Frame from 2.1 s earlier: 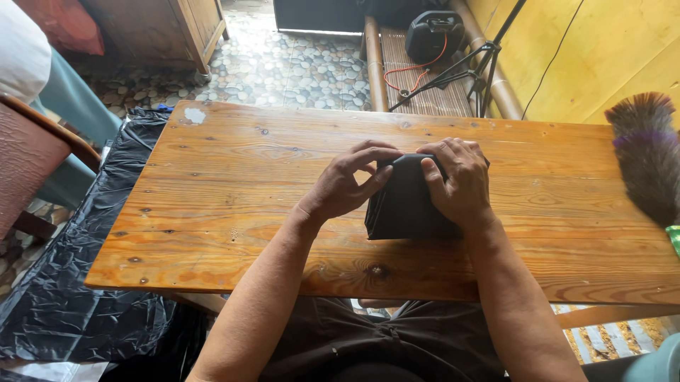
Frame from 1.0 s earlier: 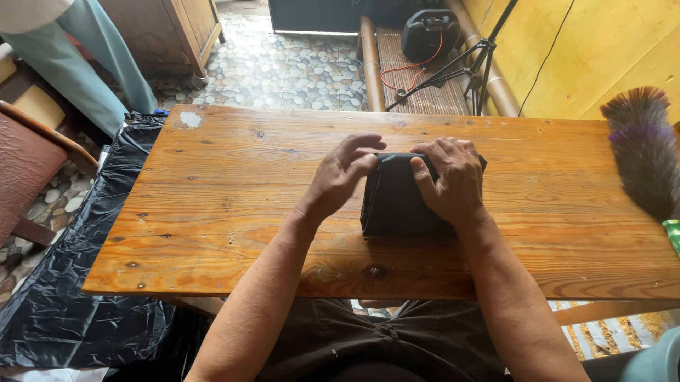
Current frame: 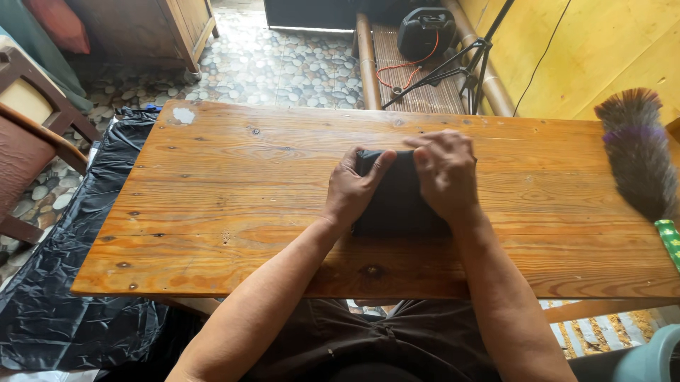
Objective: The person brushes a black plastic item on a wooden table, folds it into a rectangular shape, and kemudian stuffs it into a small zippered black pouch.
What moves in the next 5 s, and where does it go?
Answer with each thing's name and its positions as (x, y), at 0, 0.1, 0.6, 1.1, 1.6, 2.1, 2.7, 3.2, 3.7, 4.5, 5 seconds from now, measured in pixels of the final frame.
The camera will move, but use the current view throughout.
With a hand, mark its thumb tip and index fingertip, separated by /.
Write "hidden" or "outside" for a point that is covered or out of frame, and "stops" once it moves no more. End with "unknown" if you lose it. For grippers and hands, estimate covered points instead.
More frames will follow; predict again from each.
folded black plastic sheet: (408, 194) (402, 192) (371, 147) (365, 141) (364, 142) (364, 149) (368, 154) (370, 154) (368, 157) (369, 157) (373, 170)
left hand: (394, 154)/(379, 164) (384, 147)/(370, 161) (321, 109)/(327, 132) (306, 103)/(326, 128) (307, 100)/(323, 125) (315, 107)/(318, 132) (320, 110)/(321, 134) (321, 111)/(322, 135) (327, 114)/(323, 137) (328, 113)/(324, 137) (343, 122)/(336, 143)
right hand: (422, 150)/(411, 139) (450, 137)/(440, 122) (451, 138)/(441, 135) (444, 150)/(436, 123) (428, 153)/(421, 141) (427, 157)/(418, 155) (410, 164)/(409, 162) (418, 156)/(416, 148) (416, 160)/(416, 153) (415, 158)/(418, 153) (426, 164)/(427, 139)

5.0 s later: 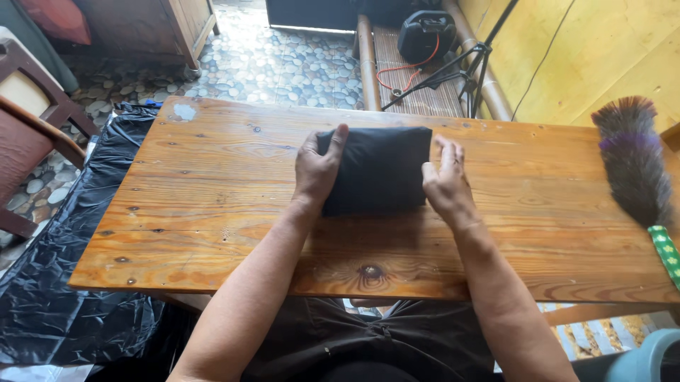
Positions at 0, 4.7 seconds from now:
folded black plastic sheet: (374, 171) (397, 199)
left hand: (346, 123)/(338, 143) outside
right hand: (427, 166)/(428, 141) (374, 141)/(368, 149)

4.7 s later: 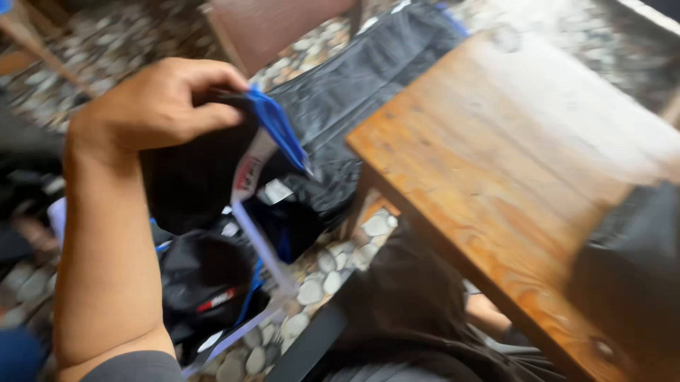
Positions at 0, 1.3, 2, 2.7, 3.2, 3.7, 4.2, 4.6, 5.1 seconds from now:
folded black plastic sheet: (635, 271) outside outside outside outside outside outside outside outside
black pouch with blue zipper: (221, 164) (557, 180) (670, 177) outside outside outside outside outside outside
left hand: (238, 118)/(250, 99) outside/(678, 183) outside outside outside outside outside outside outside
right hand: outside/(656, 192) outside outside outside outside outside outside outside outside

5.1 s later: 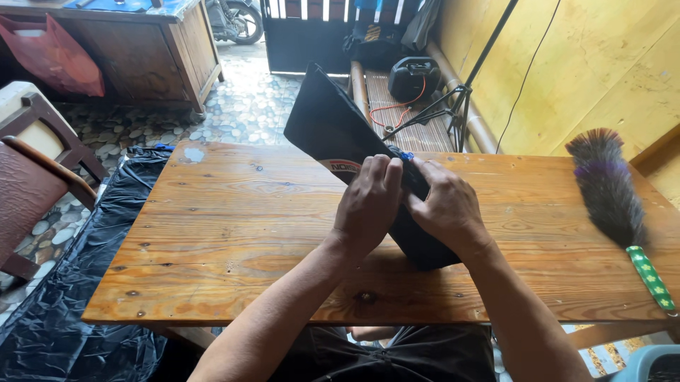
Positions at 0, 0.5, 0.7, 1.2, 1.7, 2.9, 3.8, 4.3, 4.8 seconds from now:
folded black plastic sheet: (419, 225) (418, 215) (414, 219) (405, 237) (405, 239) (432, 241) (415, 236) (405, 227) hidden
black pouch with blue zipper: (340, 133) (352, 114) (358, 106) (354, 126) (356, 126) (327, 195) (390, 133) (360, 131) (387, 164)
left hand: (391, 184)/(396, 166) (380, 182)/(343, 166) (382, 183)/(356, 170) (383, 185)/(369, 187) (386, 195)/(373, 193) (397, 239)/(394, 209) (414, 208)/(394, 197) (391, 193)/(374, 191) (402, 224)/(394, 220)
right hand: (403, 190)/(409, 160) (410, 187)/(421, 163) (414, 185)/(423, 168) (415, 198)/(422, 174) (407, 243)/(415, 227) (436, 247)/(436, 218) (421, 214)/(433, 193) (415, 230)/(414, 223) (415, 222)/(415, 225)

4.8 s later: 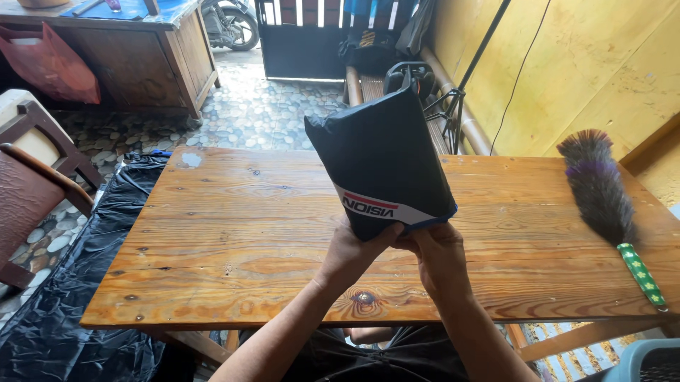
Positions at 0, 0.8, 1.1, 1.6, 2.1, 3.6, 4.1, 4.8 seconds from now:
black pouch with blue zipper: (382, 164) (347, 180) (347, 196) (404, 234) (405, 236) (410, 243) (412, 244) (407, 239)
left hand: (398, 223)/(390, 219) (394, 212)/(392, 215) (406, 206)/(417, 199) (405, 216)/(404, 188) (396, 217)/(391, 205) (421, 227)/(409, 225) (420, 225)/(410, 217) (403, 220)/(390, 189)
right hand: (411, 222)/(410, 225) (391, 205)/(397, 204) (387, 188)/(392, 176) (412, 210)/(407, 199) (424, 224)/(423, 200) (450, 234)/(451, 229) (448, 223)/(445, 208) (452, 220)/(450, 210)

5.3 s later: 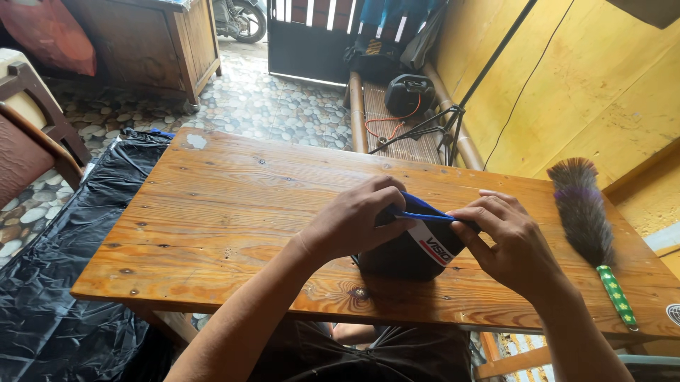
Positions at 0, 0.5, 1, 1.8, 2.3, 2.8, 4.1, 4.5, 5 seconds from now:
left hand: (412, 225)/(397, 215) (408, 222)/(396, 214) (402, 217)/(399, 201) (395, 215)/(394, 202) (390, 214)/(388, 192) (388, 215)/(389, 204) (393, 208)/(391, 198) (391, 210)/(392, 198) (394, 210)/(389, 210)
right hand: (456, 228)/(454, 217) (420, 222)/(425, 209) (420, 218)/(421, 212) (417, 219)/(418, 211) (418, 217)/(418, 209) (418, 220)/(418, 209) (410, 216)/(412, 206) (364, 210)/(377, 195) (365, 205)/(369, 200)

